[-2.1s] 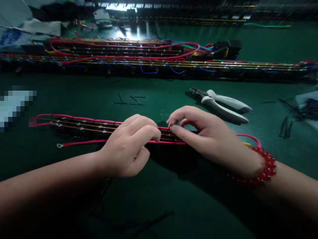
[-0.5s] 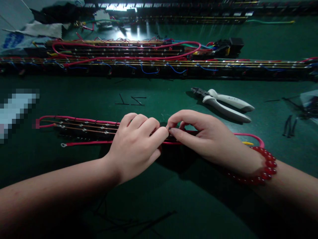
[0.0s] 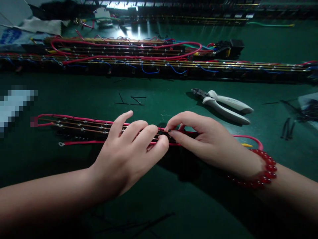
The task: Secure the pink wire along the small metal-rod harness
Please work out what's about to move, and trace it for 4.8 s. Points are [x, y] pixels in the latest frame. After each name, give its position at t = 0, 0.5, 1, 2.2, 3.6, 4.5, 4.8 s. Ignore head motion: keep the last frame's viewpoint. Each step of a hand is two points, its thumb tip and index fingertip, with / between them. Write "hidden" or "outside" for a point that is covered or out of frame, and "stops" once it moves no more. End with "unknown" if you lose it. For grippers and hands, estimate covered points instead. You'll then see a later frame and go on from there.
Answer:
small metal-rod harness with pink wire: [161, 133] [156, 135] [156, 134] [154, 132] stops
black cable tie: [163, 132] [156, 135] [161, 137] hidden hidden hidden hidden
left hand: [154, 143]/[161, 140] [154, 150]/[155, 148] [154, 147]/[146, 150] [162, 148]/[162, 153] [162, 146]/[163, 149] [159, 146]/[163, 147] [159, 145]/[163, 147]
right hand: [170, 132]/[166, 133] [170, 133]/[166, 134] [170, 133]/[166, 136] [168, 141]/[161, 144] stops

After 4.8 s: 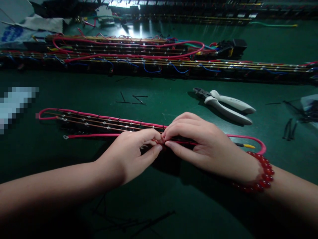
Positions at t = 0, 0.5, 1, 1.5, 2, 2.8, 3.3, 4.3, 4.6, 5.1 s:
left hand: [161, 144]/[165, 146] [162, 145]/[165, 147] [161, 145]/[164, 149] [160, 148]/[165, 152] [161, 152]/[165, 155] [161, 157]/[162, 159] [161, 156]/[164, 159] [161, 148]/[166, 153] stops
right hand: [169, 143]/[163, 144] [174, 136]/[166, 139] [173, 136]/[166, 139] [174, 136]/[166, 139] [174, 136]/[166, 139] [173, 136]/[164, 139] [174, 137]/[165, 139] [174, 135]/[166, 138] [172, 137]/[164, 139] [172, 138]/[164, 138]

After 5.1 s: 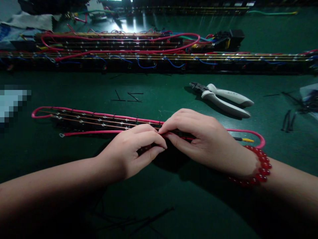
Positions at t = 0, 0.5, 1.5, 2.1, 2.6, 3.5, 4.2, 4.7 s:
left hand: [159, 146]/[164, 149] [159, 149]/[164, 152] [158, 148]/[162, 151] [157, 145]/[164, 151] [159, 142]/[152, 136] [159, 140]/[144, 134] [158, 139]/[141, 138] [157, 138]/[141, 139]

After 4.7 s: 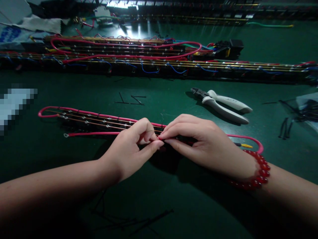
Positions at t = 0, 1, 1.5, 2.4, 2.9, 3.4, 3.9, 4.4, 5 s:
left hand: [159, 140]/[143, 141] [158, 142]/[147, 143] [157, 143]/[148, 142] [159, 142]/[148, 140] [159, 142]/[145, 141] [159, 142]/[145, 141] [159, 143]/[146, 142] [159, 142]/[148, 141] [159, 142]/[152, 143]

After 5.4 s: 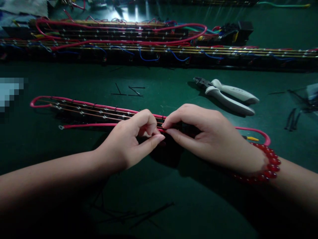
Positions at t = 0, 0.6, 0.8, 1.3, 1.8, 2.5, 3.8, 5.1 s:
left hand: [159, 135]/[152, 136] [159, 134]/[148, 133] [159, 135]/[148, 133] [160, 134]/[147, 134] [161, 134]/[153, 133] [159, 130]/[162, 130] [163, 143]/[166, 149] [159, 151]/[166, 149]

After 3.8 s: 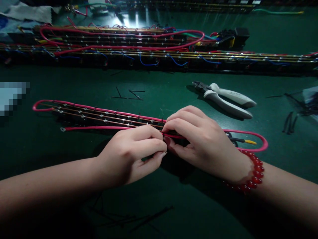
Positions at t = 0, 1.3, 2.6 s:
black cable tie: [163, 136] [165, 135] [162, 151]
left hand: [162, 147]/[165, 152] [159, 154]/[165, 152] [152, 139]/[165, 130]
right hand: [169, 135]/[166, 135] [171, 130]/[167, 134] [202, 85]/[194, 102]

